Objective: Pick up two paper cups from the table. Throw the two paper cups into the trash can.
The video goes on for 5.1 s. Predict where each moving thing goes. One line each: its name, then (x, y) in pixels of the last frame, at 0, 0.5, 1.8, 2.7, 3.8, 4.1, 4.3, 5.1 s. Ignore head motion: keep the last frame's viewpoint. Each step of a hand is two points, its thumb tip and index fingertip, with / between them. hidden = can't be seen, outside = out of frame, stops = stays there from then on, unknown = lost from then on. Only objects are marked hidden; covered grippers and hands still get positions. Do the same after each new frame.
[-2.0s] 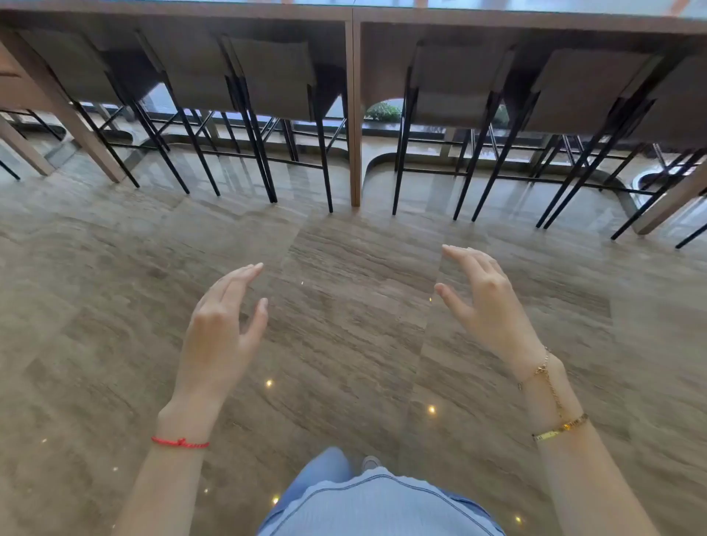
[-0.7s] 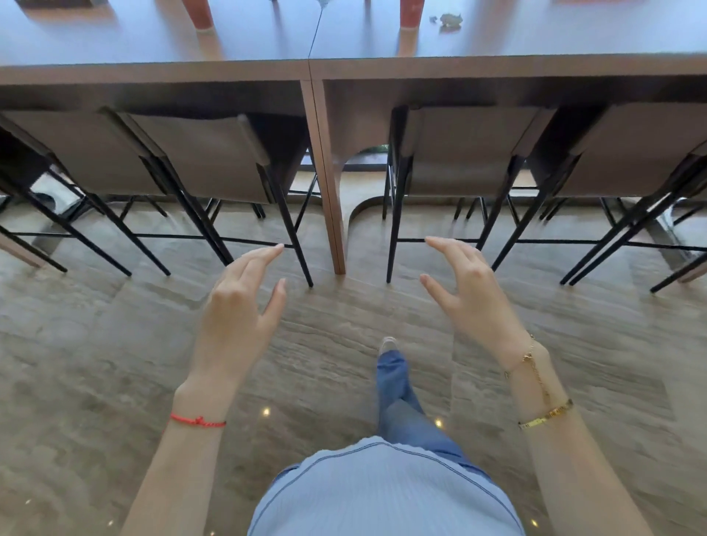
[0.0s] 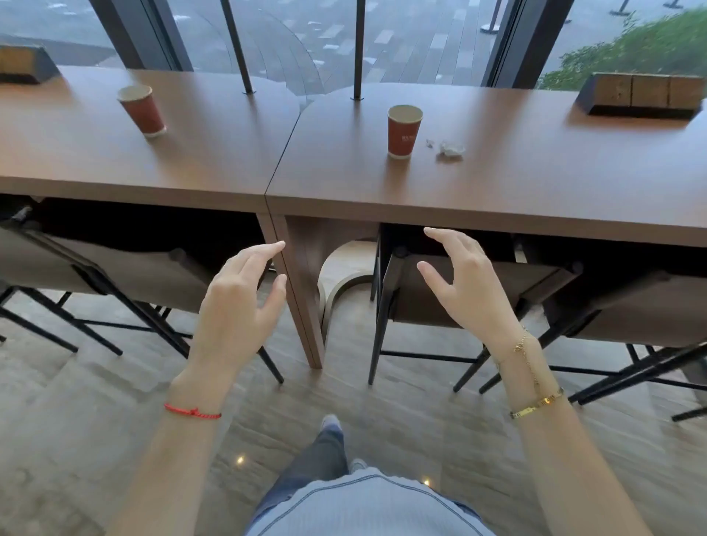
red paper cup: (403, 132) (403, 132) (403, 132) (327, 127) (222, 116) (228, 118) (240, 125) (385, 239)
red paper cup: (143, 111) (143, 111) (143, 111) (143, 111) (144, 106) (148, 107) (159, 109) (308, 180)
crumpled white tissue: (450, 150) (450, 150) (412, 91) hidden hidden hidden hidden hidden
left hand: (280, 278)/(280, 246) (314, 172)/(317, 149) (335, 163)/(336, 144) (246, 152)/(237, 136) (155, 112)/(109, 79) (149, 108)/(116, 80) (157, 111)/(133, 82) (297, 194)/(299, 150)
right hand: (423, 263)/(428, 228) (439, 159)/(441, 140) (404, 91)/(402, 93) (312, 126)/(327, 89) (194, 115)/(213, 83) (199, 115)/(222, 83) (209, 123)/(236, 92) (344, 227)/(397, 207)

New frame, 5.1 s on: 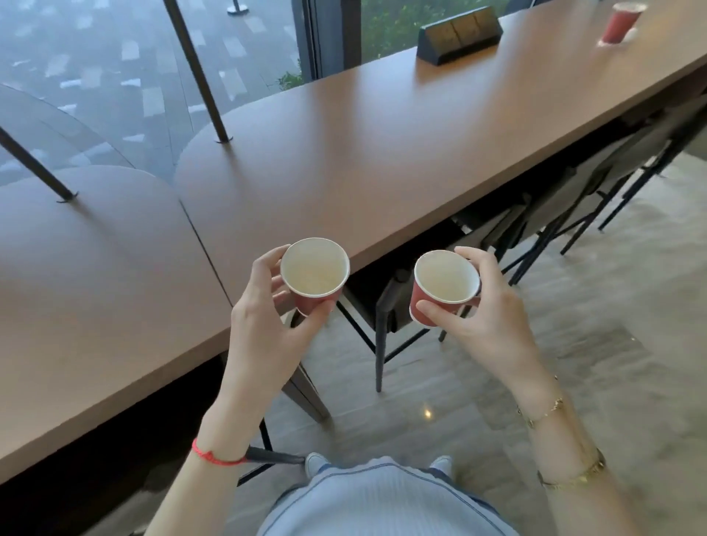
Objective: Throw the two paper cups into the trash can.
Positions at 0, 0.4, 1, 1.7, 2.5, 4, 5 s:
red paper cup: (443, 286) (653, 359) outside outside outside hidden hidden
red paper cup: (314, 276) (580, 294) outside outside outside hidden hidden
left hand: (336, 306)/(299, 253) (598, 328)/(573, 266) outside outside outside unknown
right hand: (419, 308)/(454, 252) (677, 375)/outside outside outside outside unknown

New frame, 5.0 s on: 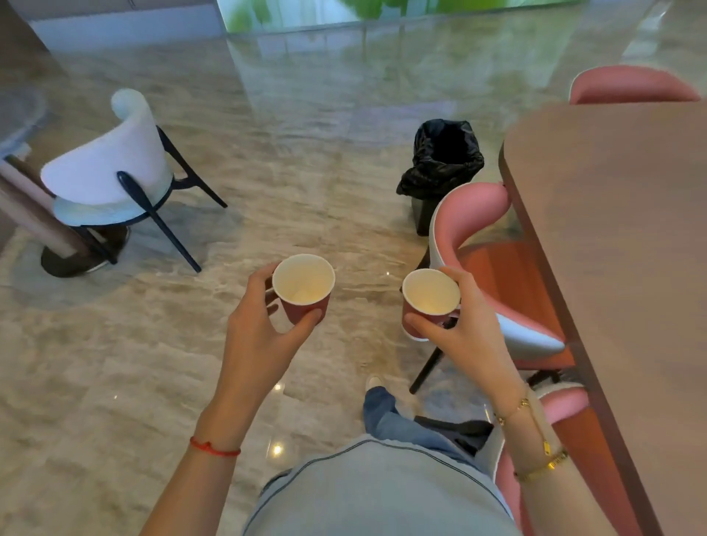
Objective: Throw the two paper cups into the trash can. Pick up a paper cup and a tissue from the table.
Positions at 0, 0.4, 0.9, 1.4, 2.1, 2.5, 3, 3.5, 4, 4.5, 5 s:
red paper cup: (429, 302) (427, 220) (434, 163) (455, 150) (464, 164) (441, 174) (441, 174) (441, 174) hidden hidden hidden
red paper cup: (304, 288) (339, 122) (358, 31) (407, 14) (454, 54) (458, 56) hidden hidden hidden hidden hidden
left hand: (322, 314)/(287, 265) (350, 155)/(326, 121) (363, 63)/(352, 35) (408, 40)/(406, 19) (450, 69)/(452, 58) (450, 45)/(453, 44) (446, 27)/(449, 26) (441, 18)/(449, 17) (430, 35)/(441, 35) (407, 87)/(419, 89) (378, 168)/(385, 176)
right hand: (406, 319)/(433, 272) (406, 161)/(428, 129) (406, 80)/(428, 60) (432, 58)/(457, 43) (463, 72)/(483, 72) (479, 57)/(491, 57) (487, 46)/(500, 44) (467, 45)/(484, 44) (418, 73)/(435, 76) (357, 128)/(366, 137) (294, 199)/(290, 215)

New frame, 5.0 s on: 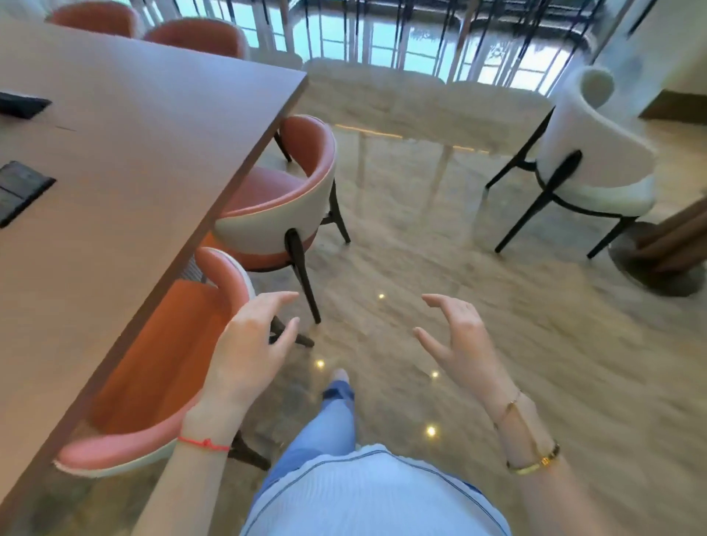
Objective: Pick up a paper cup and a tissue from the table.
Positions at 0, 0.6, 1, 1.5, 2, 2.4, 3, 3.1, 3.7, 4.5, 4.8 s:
left hand: (294, 324)/(295, 297) (362, 126)/(365, 113) (385, 71)/(388, 60) outside outside outside outside outside outside outside outside
right hand: (415, 333)/(423, 302) (442, 159)/(453, 143) (458, 99)/(468, 88) (468, 13)/(475, 3) outside outside outside outside outside outside outside

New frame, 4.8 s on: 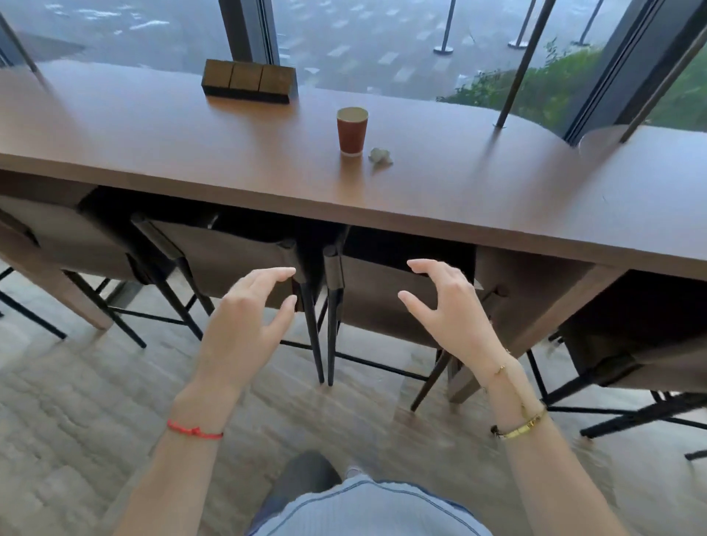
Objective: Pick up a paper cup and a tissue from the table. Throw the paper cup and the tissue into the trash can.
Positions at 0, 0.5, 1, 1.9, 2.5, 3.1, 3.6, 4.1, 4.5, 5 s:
red paper cup: (351, 130) (351, 130) (351, 130) (348, 142) (361, 188) (384, 313) outside hidden hidden hidden
crumpled white tissue: (380, 157) (380, 157) (380, 157) (408, 165) (429, 237) (410, 450) outside hidden hidden hidden
left hand: (290, 299)/(292, 271) (311, 174)/(304, 144) (347, 139)/(324, 101) (356, 149)/(341, 113) (357, 203)/(357, 155) (358, 329)/(395, 279) outside unknown
right hand: (403, 293)/(409, 262) (389, 190)/(397, 172) (376, 155)/(385, 139) (408, 163)/(407, 161) (421, 231)/(426, 226) (400, 443)/(404, 442) outside unknown

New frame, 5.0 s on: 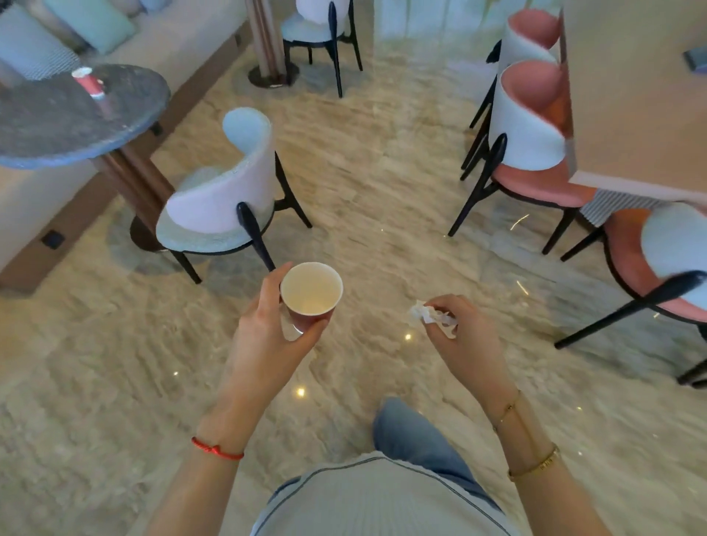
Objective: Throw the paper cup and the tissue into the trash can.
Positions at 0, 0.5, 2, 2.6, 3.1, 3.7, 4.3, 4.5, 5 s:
red paper cup: (310, 296) (368, 115) outside outside outside outside outside outside outside
crumpled white tissue: (431, 316) (451, 149) outside outside outside outside outside outside outside
left hand: (329, 323)/(295, 269) (380, 131)/(358, 95) outside outside outside outside outside outside outside
right hand: (425, 316)/(425, 311) (444, 150)/(443, 146) outside outside outside outside outside outside outside

